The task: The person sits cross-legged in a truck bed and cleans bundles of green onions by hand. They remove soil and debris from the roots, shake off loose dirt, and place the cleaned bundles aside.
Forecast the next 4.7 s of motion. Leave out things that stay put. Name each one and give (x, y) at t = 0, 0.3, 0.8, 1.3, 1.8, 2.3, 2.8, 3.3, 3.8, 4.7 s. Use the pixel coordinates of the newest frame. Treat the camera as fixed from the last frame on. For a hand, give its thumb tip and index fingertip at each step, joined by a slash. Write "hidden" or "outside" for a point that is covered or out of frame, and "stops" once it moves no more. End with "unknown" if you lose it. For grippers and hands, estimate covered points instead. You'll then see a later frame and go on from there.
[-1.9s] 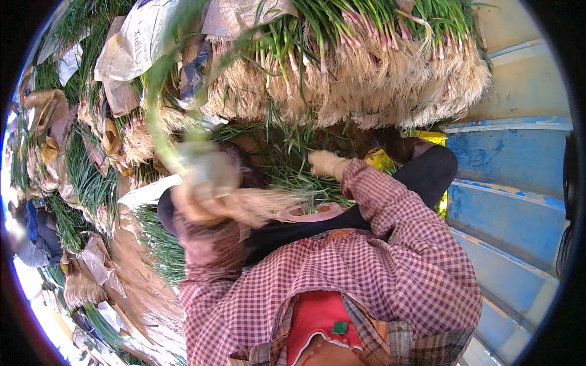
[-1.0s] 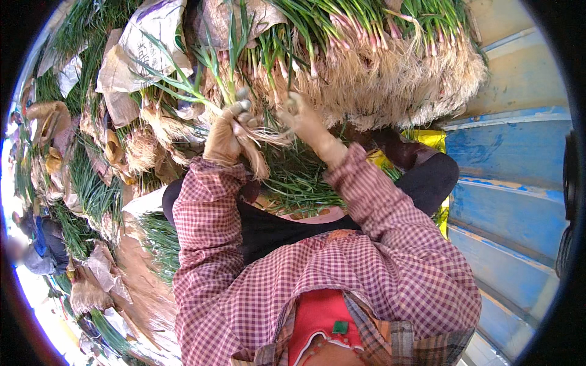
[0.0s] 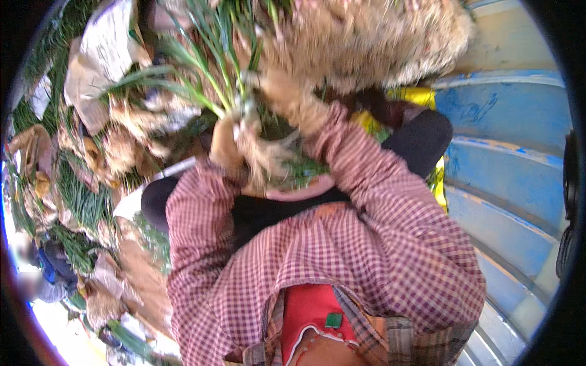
bunch of green onions: (226, 99) (212, 112) (115, 2) (249, 32) (224, 37) (205, 47) (194, 60) (249, 47) (242, 58) (235, 50)
left hand: (242, 112)/(246, 103) (235, 107)/(237, 100) (115, 21)/outside (272, 43)/(279, 38) (243, 38)/(251, 35) (222, 42)/(231, 40) (215, 56)/(230, 51) (274, 58)/(276, 53) (272, 63)/(272, 59) (264, 59)/(266, 54)
right hand: (244, 76)/(241, 71) (326, 127)/(319, 117) (343, 15)/(345, 4) (295, 52)/(294, 45) (352, 51)/(330, 49) (298, 83)/(309, 82) (311, 123)/(309, 116) (282, 63)/(280, 63) (305, 16)/(298, 22) (290, 38)/(288, 9)

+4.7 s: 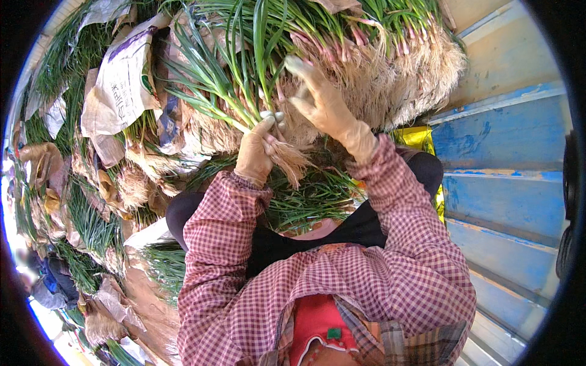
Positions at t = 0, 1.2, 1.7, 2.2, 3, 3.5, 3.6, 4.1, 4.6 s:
bunch of green onions: (244, 110) (229, 111) (256, 116) (247, 115) (267, 123) (256, 114) (259, 112) (262, 116) (255, 118)
single green onion: hidden (328, 40) (334, 88) hidden hidden hidden hidden hidden hidden
single green onion: hidden hidden hidden hidden hidden (308, 48) (283, 80) (279, 88) hidden
left hand: (270, 119)/(272, 113) (251, 117)/(254, 103) (281, 127)/(284, 119) (269, 123)/(274, 114) (293, 139)/(296, 134) (282, 120)/(288, 112) (285, 117)/(290, 112) (282, 130)/(288, 117) (280, 127)/(287, 115)
right hand: (292, 100)/(290, 72) (336, 57)/(335, 62) (337, 114)/(332, 116) (330, 65)/(337, 61) (306, 109)/(308, 112) (315, 77)/(322, 76) (302, 111)/(307, 108) (300, 94)/(291, 98) (321, 59)/(327, 59)

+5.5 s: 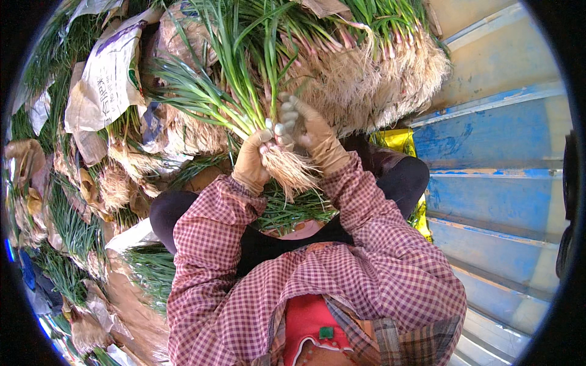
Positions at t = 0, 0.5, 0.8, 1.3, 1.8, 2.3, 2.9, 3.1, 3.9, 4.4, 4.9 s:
bunch of green onions: (249, 119) (244, 128) (176, 101) (238, 102) (234, 115) (238, 126) (224, 128) (217, 123) (233, 129) (220, 116) (194, 114)
single green onion: hidden hidden hidden hidden hidden hidden hidden hidden hidden (245, 38) (210, 78)
left hand: (266, 134)/(273, 127) (252, 150)/(258, 140) (178, 114)/(182, 104) (260, 110)/(270, 100) (257, 120)/(263, 114) (262, 134)/(263, 134) (244, 132)/(254, 120) (239, 133)/(248, 123) (260, 140)/(268, 133) (245, 126)/(249, 118) (207, 128)/(218, 105)
right hand: (298, 93)/(287, 94) (302, 99)/(299, 105) (309, 48)/(315, 44) (282, 116)/(279, 109) (271, 88)/(265, 94) (264, 116)/(265, 110) (266, 93)/(271, 85) (272, 64)/(268, 62) (269, 113)/(271, 114) (250, 54)/(252, 57) (273, 83)/(277, 79)

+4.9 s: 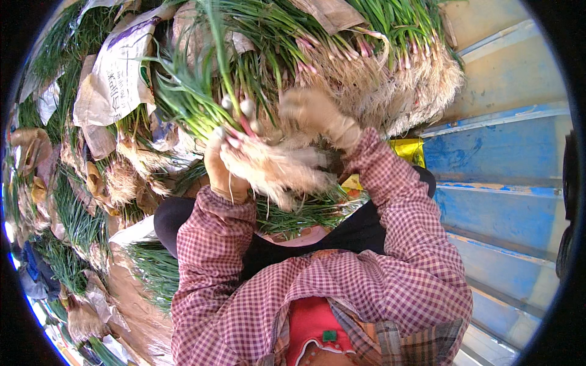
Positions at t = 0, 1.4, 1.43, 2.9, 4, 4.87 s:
bunch of green onions: (209, 119) (244, 131) (247, 131) (231, 122) (205, 140) (220, 133)
left hand: (222, 134)/(234, 110) (277, 140)/(287, 137) (278, 140)/(288, 137) (253, 130)/(262, 123) (224, 158)/(233, 144) (237, 144)/(247, 128)
right hand: (289, 90)/(293, 86) (293, 101)/(278, 99) (297, 100)/(280, 98) (289, 142)/(284, 144) (277, 141)/(281, 139) (320, 140)/(307, 140)

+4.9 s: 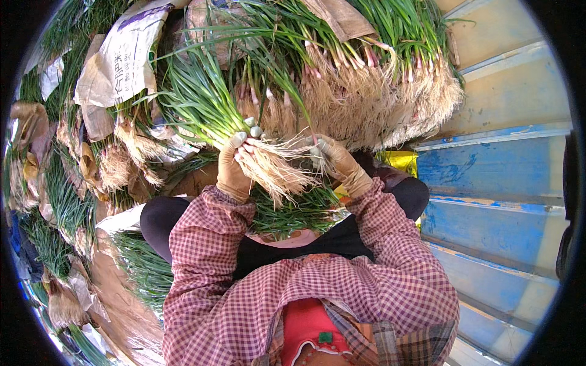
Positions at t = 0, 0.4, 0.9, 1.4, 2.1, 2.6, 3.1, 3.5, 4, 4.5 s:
bunch of green onions: (223, 124) (243, 129) (221, 127) (218, 126) (225, 120) (233, 120) (241, 131) (230, 138) (91, 116) (259, 120)
left hand: (239, 136)/(250, 121) (262, 146)/(271, 140) (240, 146)/(252, 130) (235, 146)/(251, 123) (239, 141)/(257, 118) (249, 138)/(261, 124) (241, 145)/(254, 138) (230, 158)/(244, 147) (109, 152)/(125, 127) (272, 142)/(281, 130)
right hand: (319, 141)/(307, 140) (292, 141)/(283, 145) (297, 146)/(296, 136) (309, 94)/(307, 88) (316, 190)/(316, 185) (293, 101)/(292, 98) (281, 115)/(271, 119) (310, 119)/(309, 118) (320, 76)/(322, 71) (304, 154)/(301, 140)

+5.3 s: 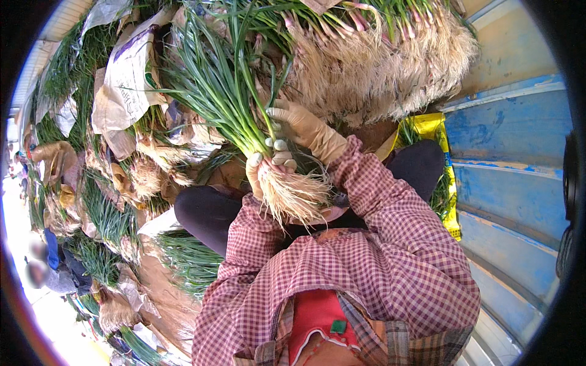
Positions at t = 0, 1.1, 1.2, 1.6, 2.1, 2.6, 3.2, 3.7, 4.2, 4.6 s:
bunch of green onions: (249, 133) (230, 136) (230, 136) (229, 137) (228, 135) (248, 135) (247, 140) (228, 146) (245, 139) (252, 139)
single green onion: hidden hidden hidden hidden hidden hidden hidden (304, 30) (302, 42) (282, 100)
left hand: (256, 156)/(267, 142) (242, 150)/(253, 137) (246, 150)/(257, 137) (244, 151)/(254, 138) (241, 151)/(253, 136) (270, 148)/(277, 139) (258, 158)/(269, 148) (239, 167)/(252, 149) (260, 155)/(273, 138) (273, 148)/(286, 136)
right hand: (269, 110)/(265, 111) (315, 168)/(309, 159) (299, 130)/(298, 121) (303, 55)/(303, 56) (318, 165)/(318, 159) (298, 150)/(300, 142) (309, 106)/(302, 105) (312, 55)/(315, 50) (306, 74)/(311, 70) (317, 139)/(314, 131)

